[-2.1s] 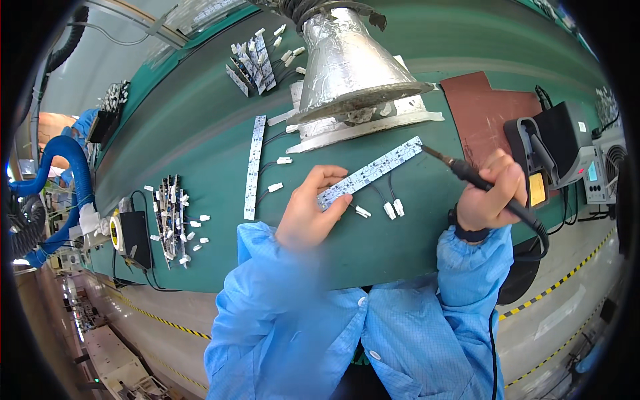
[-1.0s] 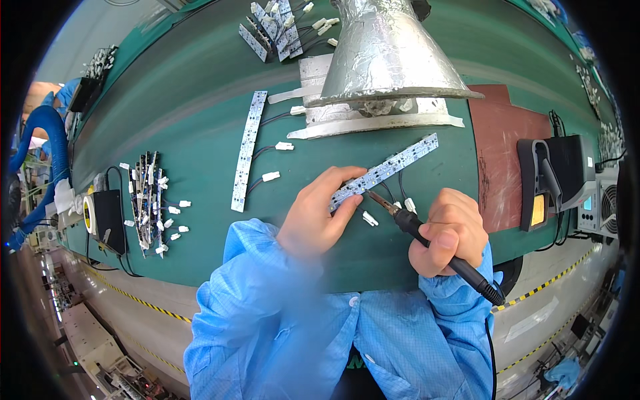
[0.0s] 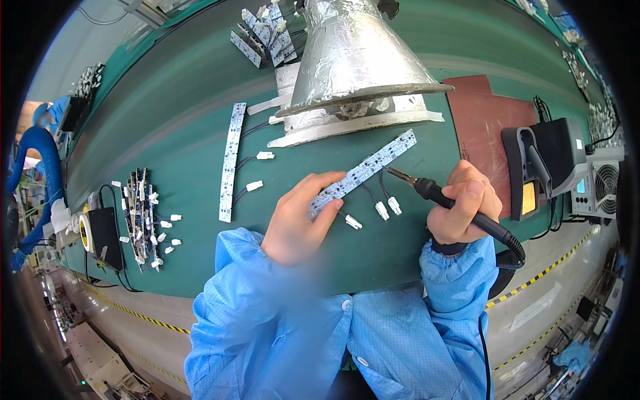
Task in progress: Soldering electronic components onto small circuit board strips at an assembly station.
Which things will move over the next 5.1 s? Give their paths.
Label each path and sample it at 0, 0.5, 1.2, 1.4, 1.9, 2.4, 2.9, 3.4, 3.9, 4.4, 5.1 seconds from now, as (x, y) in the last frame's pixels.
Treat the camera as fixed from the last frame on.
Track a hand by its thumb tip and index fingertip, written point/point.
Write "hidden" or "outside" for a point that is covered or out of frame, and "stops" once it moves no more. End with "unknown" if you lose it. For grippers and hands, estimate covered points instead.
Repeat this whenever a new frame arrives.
black soldering iron: (448, 201) (447, 201) (477, 176) (476, 174) (472, 172) (490, 171) (484, 169) (487, 169) (484, 166) (483, 161) (485, 167)
long white circuit board strip: (364, 172) (364, 172) (367, 170) (367, 169) (368, 168) (362, 173) (246, 201) (217, 169) stops
bunch of circuit board strips: (142, 219) (142, 219) (142, 219) (142, 219) (142, 219) (142, 219) (142, 219) (142, 219) (146, 213) (154, 223) (325, 267)
left hand: (338, 203)/(341, 176) (338, 204)/(341, 177) (335, 204)/(337, 179) (334, 205)/(338, 177) (334, 204)/(339, 177) (331, 209)/(331, 181) (232, 245)/(219, 223) (191, 205)/(180, 188) (154, 236)/(121, 218) (162, 256)/(148, 231) (297, 306)/(321, 286)
right hand: (472, 181)/(452, 194) (469, 178)/(451, 193) (504, 151)/(480, 170) (500, 147)/(477, 166) (496, 146)/(475, 164) (516, 148)/(495, 165) (515, 149)/(493, 165) (512, 146)/(492, 162) (512, 141)/(493, 162) (506, 143)/(495, 137) (517, 146)/(497, 165)

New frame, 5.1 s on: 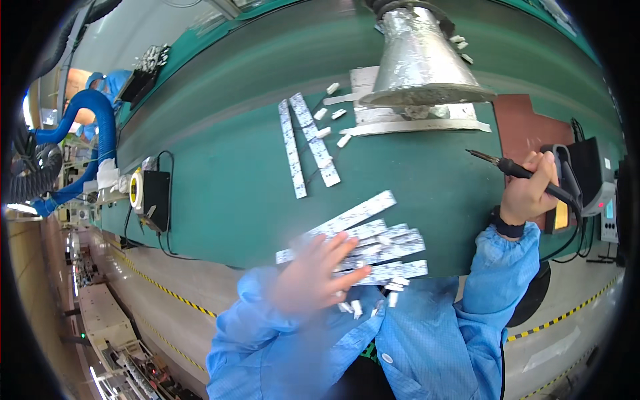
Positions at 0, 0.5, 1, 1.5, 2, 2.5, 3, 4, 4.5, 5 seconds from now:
black soldering iron: (522, 173) (523, 173) (545, 171) (512, 184) (450, 209) (442, 204) (442, 204) (478, 186) stops
bunch of circuit board strips: (372, 252) (420, 250) stops
long white circuit board strip: (342, 223) (414, 200) (410, 200) (406, 171) stops
left hand: (338, 287)/(366, 268) (386, 231)/(390, 198) (364, 231)/(373, 208) (380, 190)/(388, 169) (381, 190)/(389, 163) (381, 191)/(389, 162) (382, 191)/(389, 162) (379, 190)/(386, 164) stops
right hand: (549, 156)/(532, 172) (550, 154)/(532, 171) (573, 149)/(554, 173) (550, 177)/(522, 186) (465, 202)/(460, 211) (452, 198)/(453, 207) (451, 197)/(451, 205) (495, 165)/(483, 183) stops

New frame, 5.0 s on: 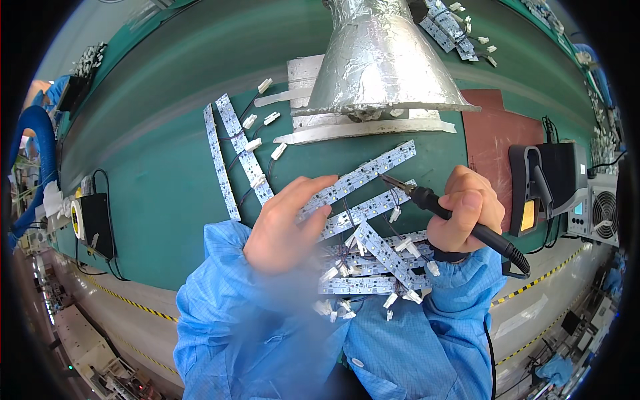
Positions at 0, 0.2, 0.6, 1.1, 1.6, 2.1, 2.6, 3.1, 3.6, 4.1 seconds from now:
black soldering iron: (445, 212) (455, 213) (485, 185) (479, 185) (479, 184) (494, 185) (511, 172) (503, 153) (518, 149) (512, 142)
long white circuit board strip: (357, 179) (358, 178) (355, 178) (355, 178) (355, 177) (355, 177) (331, 213) (269, 234) (118, 294) (101, 250)
left hand: (326, 210)/(332, 179) (325, 209)/(331, 179) (320, 211)/(327, 183) (319, 210)/(325, 184) (318, 210)/(325, 184) (318, 210)/(324, 183) (272, 236)/(287, 216) (230, 289)/(198, 267) (131, 305)/(129, 300) (101, 264)/(103, 267)
right hand: (469, 191)/(452, 204) (485, 196)/(460, 205) (511, 162)/(487, 179) (500, 157)/(477, 173) (498, 155)/(475, 173) (517, 158)/(493, 176) (540, 155)/(518, 167) (519, 139)/(514, 141) (534, 140)/(535, 134) (534, 135)/(530, 127)

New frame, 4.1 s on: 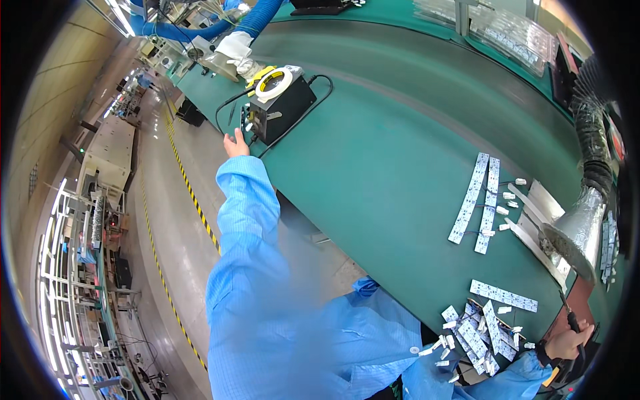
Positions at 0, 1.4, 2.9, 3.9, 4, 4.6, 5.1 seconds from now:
black soldering iron: (575, 326) (570, 344) (546, 321) (552, 323) (553, 323) (552, 323) (564, 328)
short white circuit board strip: (493, 327) (520, 277) (520, 275) stops
left hand: (233, 130)/(228, 134) (511, 285)/(515, 274) (506, 280)/(524, 264) (505, 277)/(521, 262) stops

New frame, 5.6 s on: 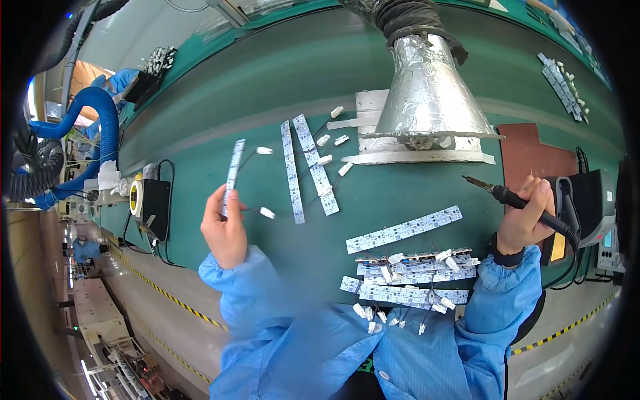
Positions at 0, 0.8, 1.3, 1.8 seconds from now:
black soldering iron: (520, 203) (522, 202) (516, 224) (461, 250)
short white circuit board strip: (233, 177) (223, 189) stops
long white circuit board strip: (405, 230) (411, 228) (415, 194) (417, 196)
left hand: (235, 193)/(233, 186) (382, 251)/(384, 226) (389, 216)/(390, 192) (389, 223)/(396, 194)
right hand: (542, 182)/(525, 198) (544, 180)/(526, 197) (548, 207)/(525, 225) (482, 242)/(469, 245)

